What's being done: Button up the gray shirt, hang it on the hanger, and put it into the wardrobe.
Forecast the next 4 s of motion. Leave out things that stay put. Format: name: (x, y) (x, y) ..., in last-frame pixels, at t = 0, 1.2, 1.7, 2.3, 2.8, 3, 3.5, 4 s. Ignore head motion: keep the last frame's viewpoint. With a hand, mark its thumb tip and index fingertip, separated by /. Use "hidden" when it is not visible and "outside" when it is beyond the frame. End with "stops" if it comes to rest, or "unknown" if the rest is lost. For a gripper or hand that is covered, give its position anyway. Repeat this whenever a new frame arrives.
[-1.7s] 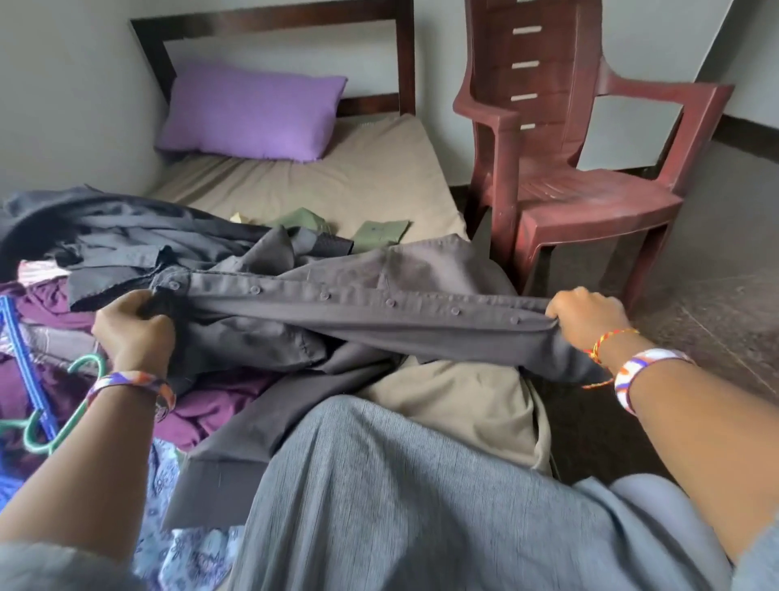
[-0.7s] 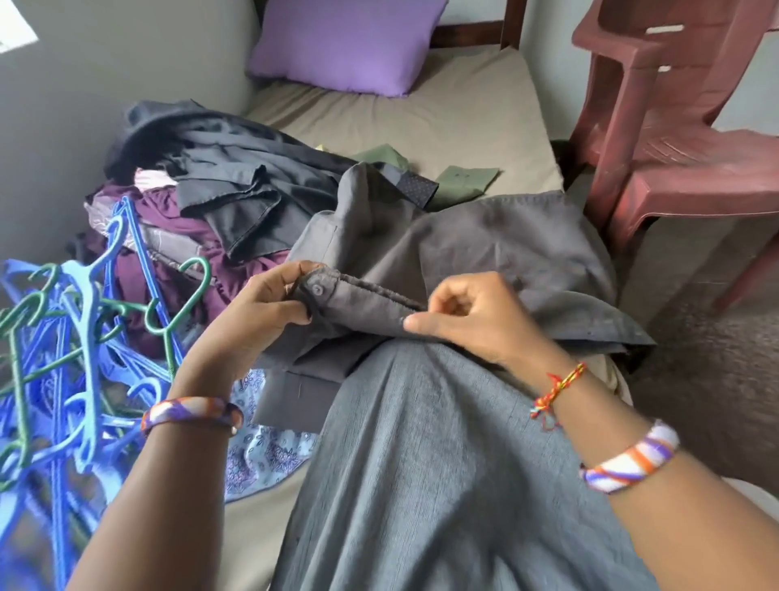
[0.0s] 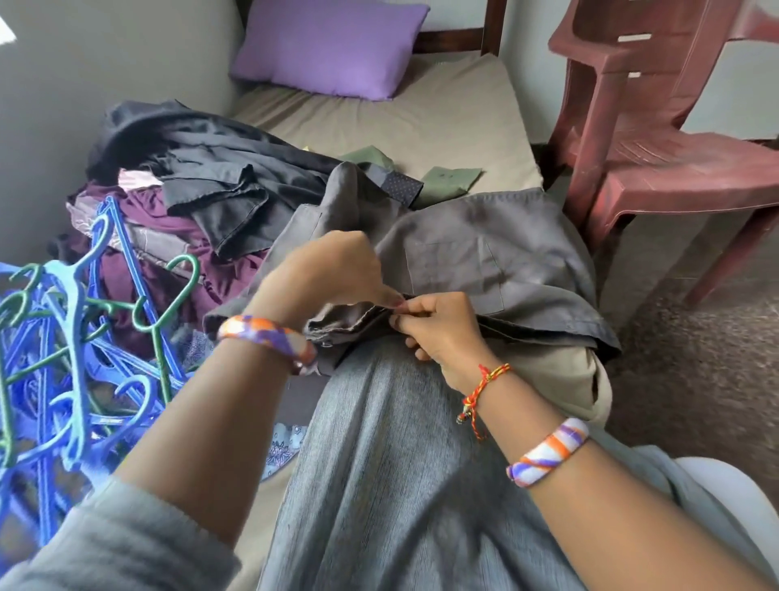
left hand: (406, 298)/(369, 299) (388, 285)/(400, 276) (399, 288)/(422, 278) (395, 305)/(409, 294) (390, 295)/(408, 287) (392, 302)/(399, 287) (395, 304)/(409, 294) (391, 298)/(392, 286)
right hand: (388, 318)/(388, 314) (390, 304)/(398, 296) (392, 307)/(411, 293) (396, 309)/(421, 296) (396, 314)/(425, 302) (397, 312)/(424, 303) (395, 299)/(403, 292) (393, 312)/(404, 295)

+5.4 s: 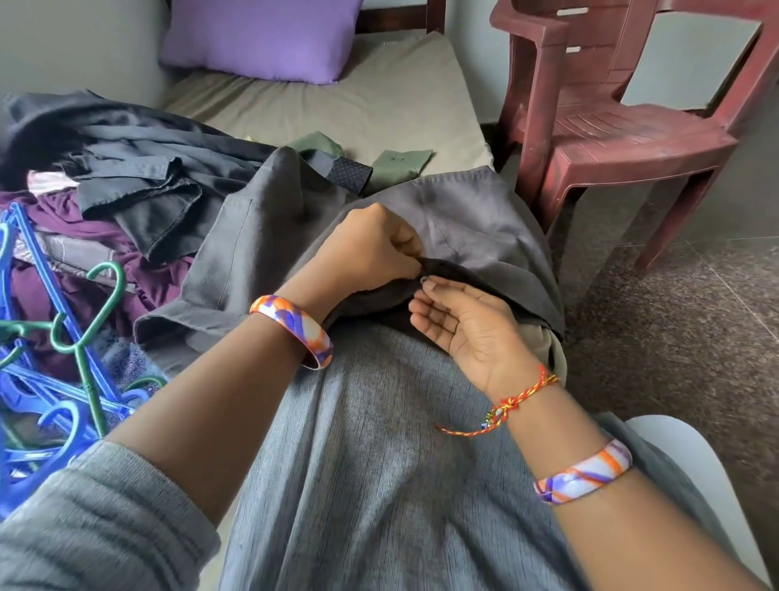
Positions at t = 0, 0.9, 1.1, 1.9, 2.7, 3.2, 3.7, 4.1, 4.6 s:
gray button-up shirt: (359, 238) (351, 249) (353, 249) (364, 245) (374, 246) (377, 244) (373, 247) (368, 254) (369, 255)
left hand: (417, 263)/(424, 257) (406, 302)/(418, 294) (404, 318)/(412, 310) (400, 314)/(425, 290) (469, 293)/(476, 283) (469, 286)/(470, 293) (479, 288)/(490, 285) (469, 303)/(475, 296) (467, 308)/(470, 302)
right hand: (418, 286)/(421, 280) (411, 307)/(426, 309) (415, 318)/(420, 312) (444, 304)/(451, 298) (475, 296)/(484, 298) (485, 293)/(487, 293) (480, 302)/(486, 303) (479, 309)/(483, 304) (472, 304)/(478, 302)

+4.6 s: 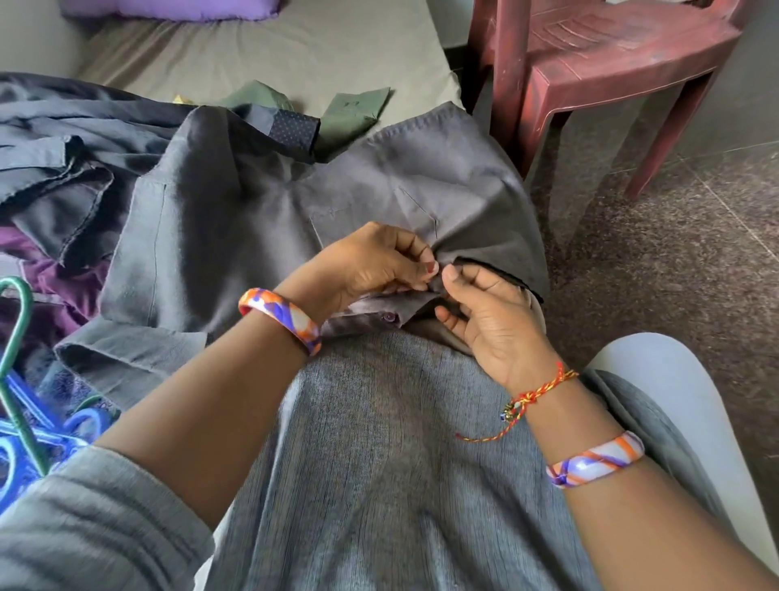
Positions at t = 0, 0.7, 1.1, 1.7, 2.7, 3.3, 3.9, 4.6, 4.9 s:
gray button-up shirt: (310, 232) (306, 240) (297, 242) (293, 247) (297, 245) (295, 247) (304, 269) (326, 252) (326, 252)
left hand: (432, 277)/(433, 271) (467, 280)/(456, 284) (509, 246)/(512, 247) (517, 241)/(525, 244) (486, 263)/(492, 256) (504, 262)/(504, 253) (500, 237)/(477, 249) (396, 207)/(361, 221) outside
right hand: (437, 273)/(442, 271) (517, 247)/(527, 246) (516, 248)/(530, 239) (521, 246)/(550, 240) (494, 261)/(509, 244) (508, 248)/(522, 237) (496, 252)/(510, 235) (494, 241)/(509, 241) (213, 221)/(215, 214)

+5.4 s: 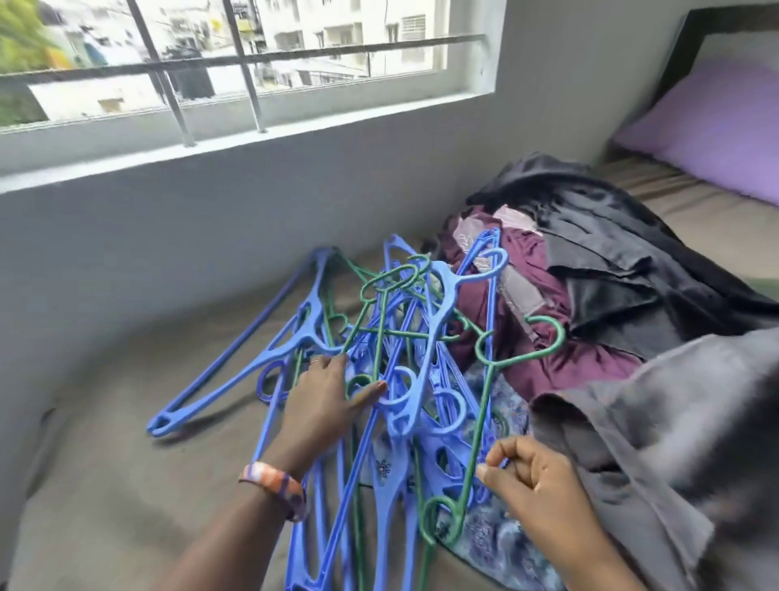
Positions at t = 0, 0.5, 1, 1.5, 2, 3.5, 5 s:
gray button-up shirt: (688, 457) (688, 457) (688, 457) (688, 457) (688, 457) outside (709, 540)
blue plastic hanger: (268, 341) (266, 349) (237, 332) outside outside outside (716, 438)
left hand: (381, 376)/(347, 346) (348, 326)/(334, 320) (245, 341)/(250, 337) outside/(765, 410) (632, 428)/(608, 417) outside (658, 305)/(702, 310)
right hand: (473, 465)/(489, 474) (479, 478)/(494, 482) (477, 481)/(494, 484) outside/(725, 332) outside outside outside

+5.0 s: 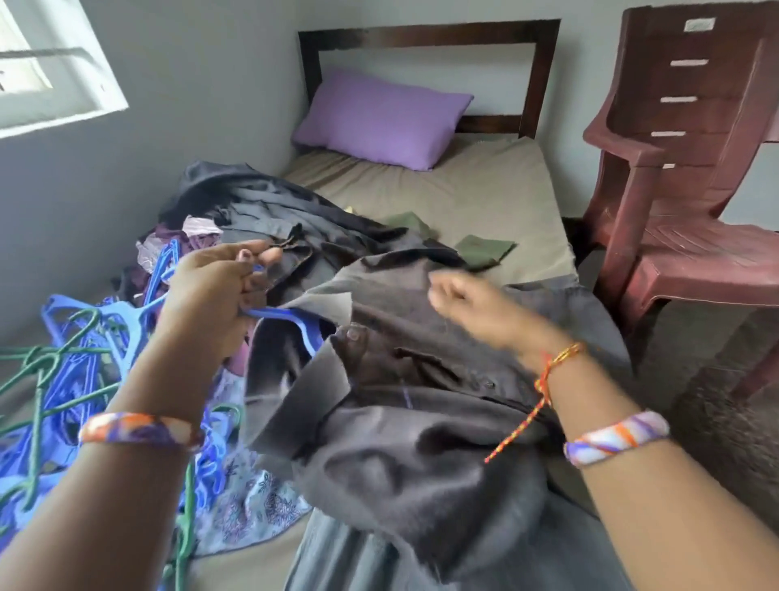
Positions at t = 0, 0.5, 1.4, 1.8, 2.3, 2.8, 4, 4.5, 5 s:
gray button-up shirt: (438, 396) (450, 409) (456, 418) (454, 423) (458, 426) (458, 422) (472, 394) (640, 117) outside
blue plastic hanger: (310, 331) (302, 371) (303, 391) (303, 391) (303, 391) (303, 391) (321, 368) outside hidden
left hand: (253, 257)/(268, 249) (237, 342)/(250, 337) (390, 337)/(395, 332) (387, 356)/(399, 354) (398, 352)/(406, 345) (397, 340)/(408, 343) (272, 322)/(292, 333) outside outside
right hand: (416, 305)/(414, 292) (494, 355)/(506, 369) (387, 359)/(391, 363) (395, 364)/(426, 350) (406, 360)/(422, 352) (425, 316)/(410, 302) (425, 334)/(437, 348) (691, 21)/outside outside

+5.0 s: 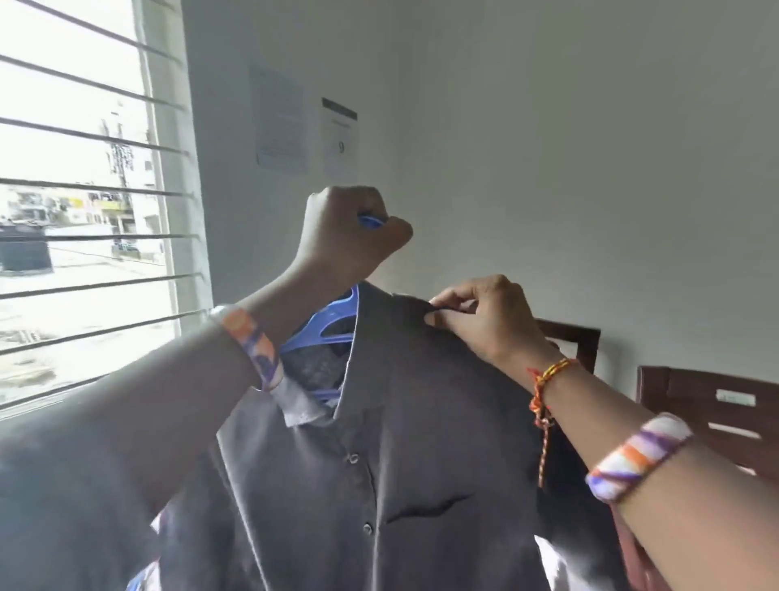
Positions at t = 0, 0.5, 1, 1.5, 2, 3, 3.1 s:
gray button-up shirt: (389, 475) (245, 488) (69, 568) hidden hidden hidden hidden
blue plastic hanger: (331, 323) (190, 267) outside hidden hidden hidden hidden
left hand: (399, 224)/(387, 237) (264, 127)/(256, 156) outside unknown
right hand: (425, 309)/(425, 298) (273, 284)/(276, 255) (113, 45)/outside unknown

